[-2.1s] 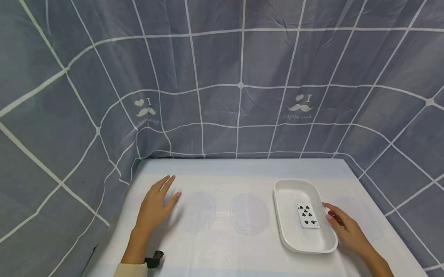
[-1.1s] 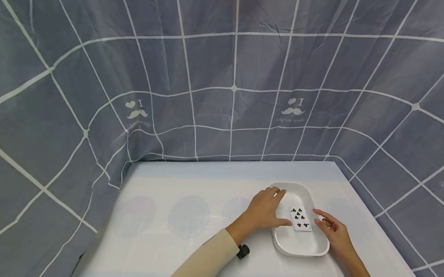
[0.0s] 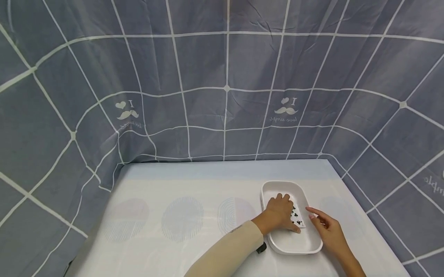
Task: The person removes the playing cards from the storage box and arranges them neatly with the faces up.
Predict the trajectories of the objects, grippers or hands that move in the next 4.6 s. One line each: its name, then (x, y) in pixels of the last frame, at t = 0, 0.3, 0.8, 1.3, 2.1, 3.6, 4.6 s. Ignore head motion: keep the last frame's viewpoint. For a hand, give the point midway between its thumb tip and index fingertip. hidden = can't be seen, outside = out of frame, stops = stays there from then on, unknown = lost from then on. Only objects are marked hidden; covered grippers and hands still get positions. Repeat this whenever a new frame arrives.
seven of clubs playing card: (296, 216) (295, 216) (287, 202) (251, 194) (247, 201) (250, 203) (250, 203)
left hand: (293, 220) (294, 220) (287, 204) (250, 195) (247, 202) (289, 218) (288, 216)

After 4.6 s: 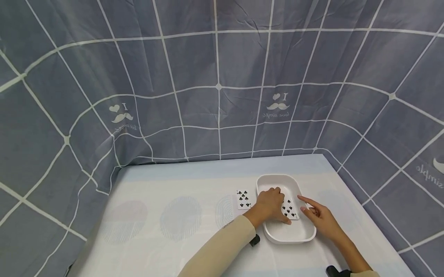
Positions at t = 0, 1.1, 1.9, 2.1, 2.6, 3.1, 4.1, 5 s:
seven of spades playing card: (289, 209) (261, 189) (228, 198) stops
left hand: (284, 212) (258, 190) (225, 200) (225, 200) (227, 199) (262, 189) (280, 212) (281, 212)

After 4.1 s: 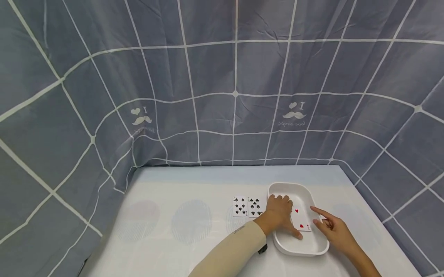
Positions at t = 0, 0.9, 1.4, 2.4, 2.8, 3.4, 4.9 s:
two of hearts playing card: (300, 219) (299, 218) (294, 206) (224, 198) (223, 202) (224, 206) (224, 206)
left hand: (293, 222) (294, 222) (289, 206) (220, 200) (220, 203) (220, 206) (264, 195)

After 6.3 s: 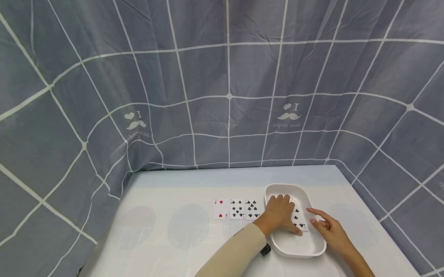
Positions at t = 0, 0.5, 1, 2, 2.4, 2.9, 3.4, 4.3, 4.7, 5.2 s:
five of clubs playing card: (297, 218) (298, 217) (290, 206) (216, 194) (201, 201) (203, 207) (203, 208) stops
left hand: (295, 222) (296, 220) (290, 207) (216, 194) (200, 202) (203, 208) (204, 208) (206, 188) (233, 176) (275, 191)

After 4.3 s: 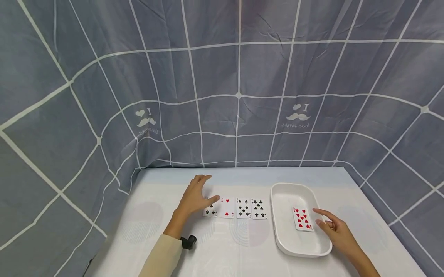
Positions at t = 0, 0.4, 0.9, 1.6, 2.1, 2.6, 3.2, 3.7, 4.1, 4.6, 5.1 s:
eight of hearts playing card: (302, 219) (302, 219) (302, 219) (302, 219) (304, 223) (305, 220) (294, 211) (253, 193) (222, 193) (199, 198) (196, 205)
left hand: (213, 186) (241, 175) (282, 191) (303, 219) (299, 226) (301, 222) (291, 211) (250, 193) (218, 194) (196, 200) (192, 205)

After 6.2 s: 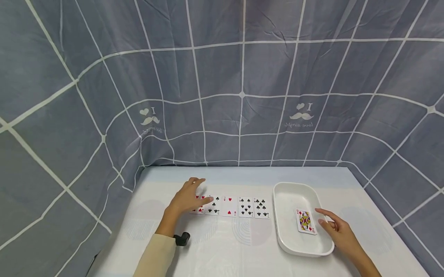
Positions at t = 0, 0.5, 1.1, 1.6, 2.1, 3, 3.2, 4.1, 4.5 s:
queen of diamonds playing card: (305, 222) (305, 222) (305, 222) (305, 222) (305, 222) (306, 220) (303, 214) (245, 193) (209, 189)
left hand: (207, 189) (242, 178) (289, 191) (305, 209) (301, 224) (303, 222) (300, 216) (242, 194) (206, 191)

